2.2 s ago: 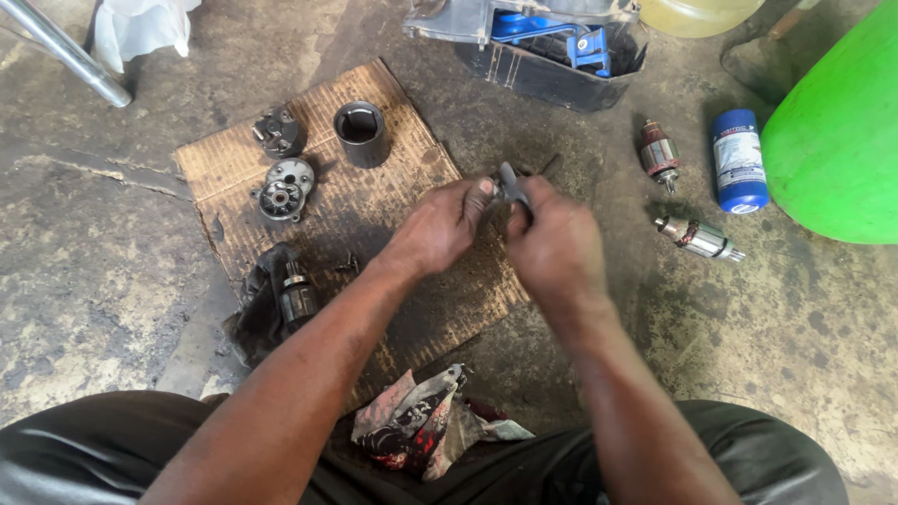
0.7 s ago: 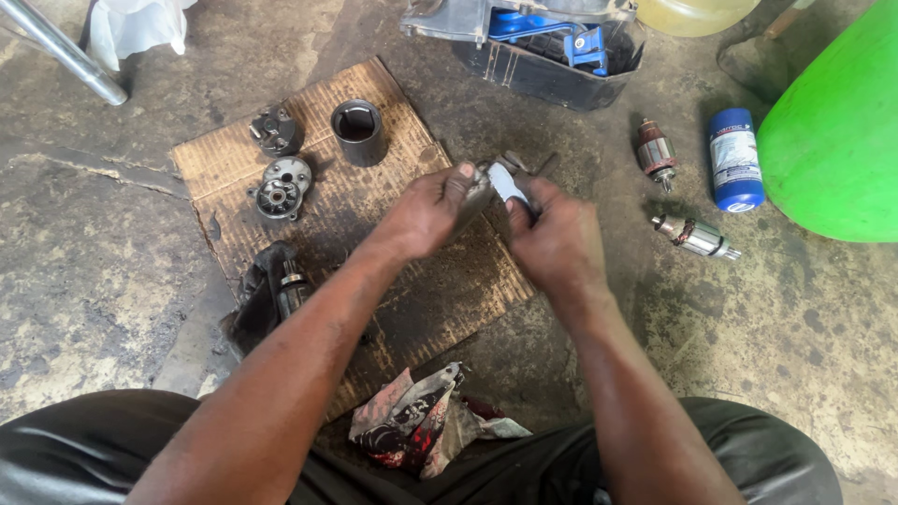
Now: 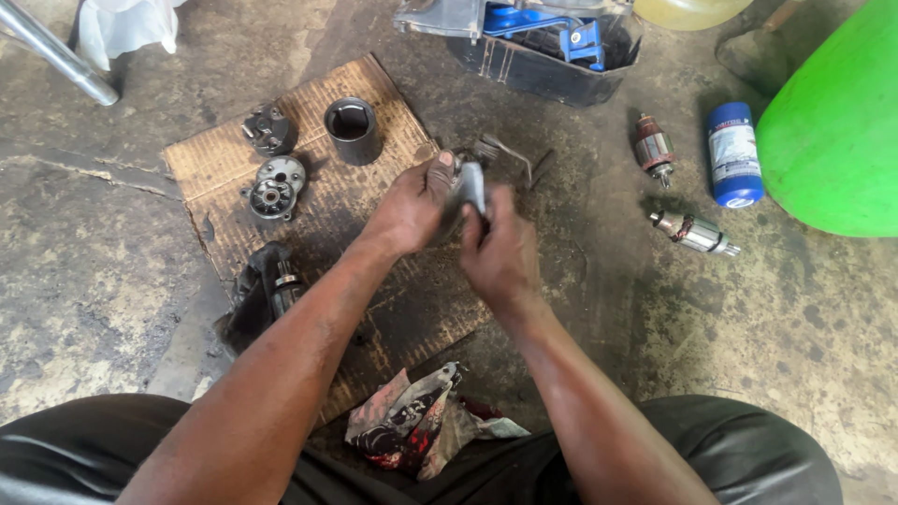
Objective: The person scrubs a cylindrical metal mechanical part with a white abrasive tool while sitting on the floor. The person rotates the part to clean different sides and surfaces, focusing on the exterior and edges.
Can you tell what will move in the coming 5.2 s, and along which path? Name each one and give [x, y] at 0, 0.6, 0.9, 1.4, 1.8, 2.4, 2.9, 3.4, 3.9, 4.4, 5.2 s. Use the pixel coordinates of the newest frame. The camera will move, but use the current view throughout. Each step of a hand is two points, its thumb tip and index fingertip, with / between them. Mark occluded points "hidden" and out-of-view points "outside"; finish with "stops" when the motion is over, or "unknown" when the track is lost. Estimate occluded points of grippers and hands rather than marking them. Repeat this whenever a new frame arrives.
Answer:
gray metal housing with lever arm: [449, 205] [444, 217] [444, 215] [452, 211] [469, 211] [443, 210] [450, 217] [441, 215] [439, 217] [440, 215] [446, 215]
flat white scrubbing tool: [473, 194] [467, 195] [467, 189] [487, 198] [502, 186] [485, 248] [474, 246] [458, 264] [463, 236] stops
left hand: [448, 154]/[443, 165] [443, 156]/[439, 185] [441, 159]/[439, 185] [442, 159]/[442, 178] [459, 175]/[455, 181] [428, 155]/[424, 173] [449, 168]/[442, 182] [443, 161]/[437, 178] [453, 175]/[442, 177] [455, 178]/[443, 181] [450, 168]/[434, 167]
right hand: [472, 205]/[481, 203] [463, 201]/[466, 198] [466, 203]/[467, 199] [483, 205]/[483, 202] [501, 190]/[507, 194] [493, 214]/[492, 217] [489, 210]/[474, 208] [471, 228]/[464, 224] [469, 211]/[479, 181] [471, 209]/[479, 187] [468, 214]/[486, 184]

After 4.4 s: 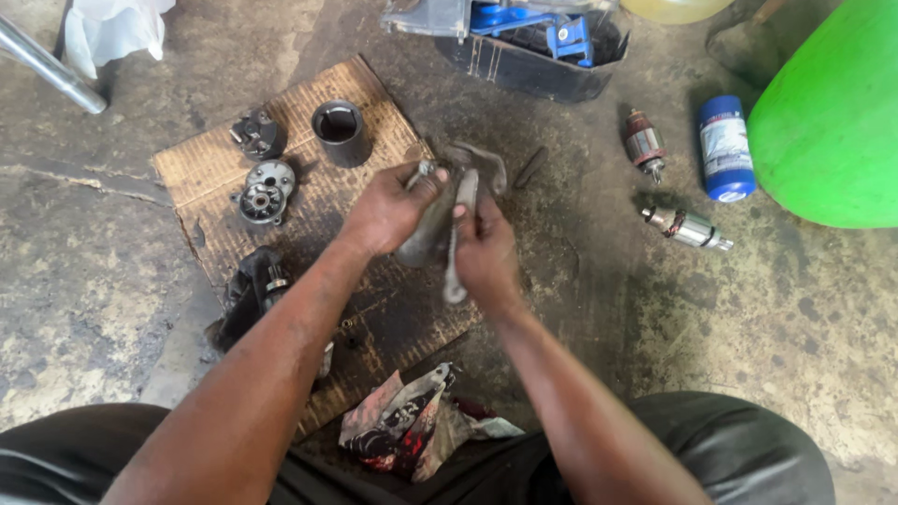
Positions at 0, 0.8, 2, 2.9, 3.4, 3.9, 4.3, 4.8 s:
flat white scrubbing tool: [459, 236] [460, 241] [490, 202] [506, 208] [510, 204] [504, 207] [483, 197] [476, 195]
left hand: [444, 180]/[433, 183] [439, 170]/[424, 169] [447, 196]/[440, 184] [441, 210]/[441, 197] [444, 212]/[446, 202] [443, 215]/[447, 199] [445, 212]/[446, 197] [443, 199]/[441, 190]
right hand: [461, 210]/[469, 188] [459, 216]/[476, 185] [492, 214]/[492, 205] [521, 208]/[497, 188] [513, 205]/[502, 182] [499, 204]/[500, 194] [478, 200]/[481, 186] [470, 205]/[471, 201]

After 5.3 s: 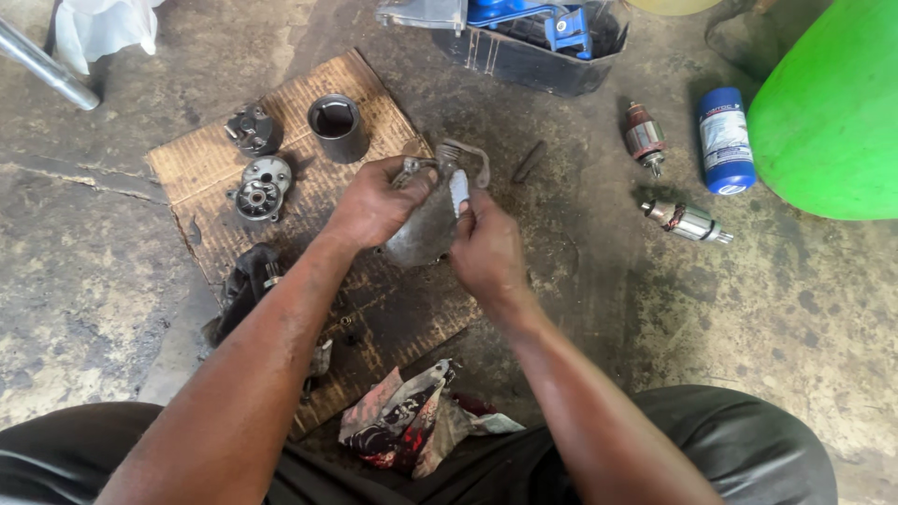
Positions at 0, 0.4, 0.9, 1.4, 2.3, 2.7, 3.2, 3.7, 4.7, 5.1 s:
gray metal housing with lever arm: [425, 220] [435, 222] [442, 227] [435, 218] [414, 148] [422, 205] [422, 224] [416, 229] stops
flat white scrubbing tool: [460, 195] [467, 237] [479, 244] [466, 232] [537, 208] [531, 167] [514, 199] [480, 219] [488, 211] [483, 205]
left hand: [434, 182]/[427, 173] [447, 180]/[425, 166] [450, 194]/[439, 177] [443, 176]/[429, 172] [422, 144]/[412, 149] [439, 207]/[423, 206] [436, 187]/[400, 198] [442, 193]/[426, 193] stops
right hand: [465, 200]/[460, 183] [468, 206]/[467, 198] [477, 195]/[475, 193] [471, 204]/[463, 199] [556, 235]/[536, 201] [543, 197]/[538, 173] [535, 205]/[512, 186] [484, 220]/[474, 217] [488, 214]/[464, 221] [471, 222]/[456, 227]

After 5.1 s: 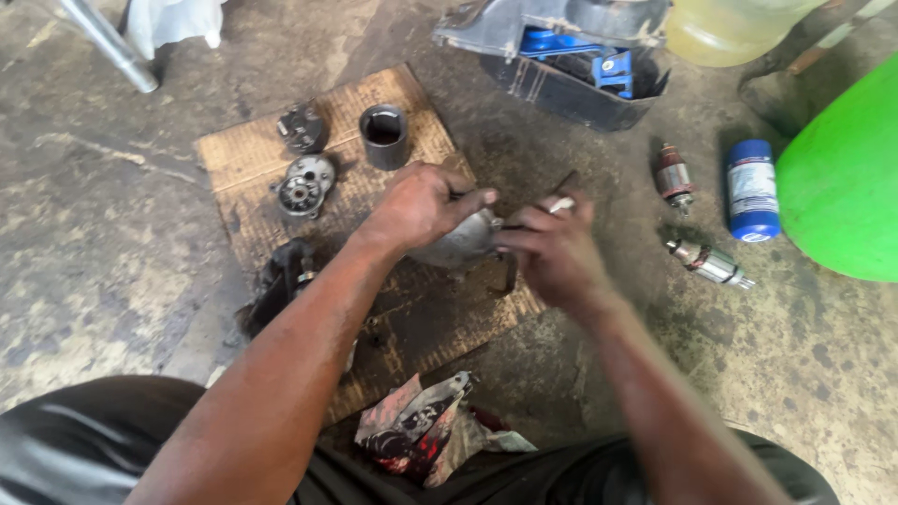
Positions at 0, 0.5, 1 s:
flat white scrubbing tool: [530, 220] [538, 203] [556, 206]
right hand: [516, 235]/[501, 238] [563, 206]/[543, 198] [572, 211]/[538, 212]

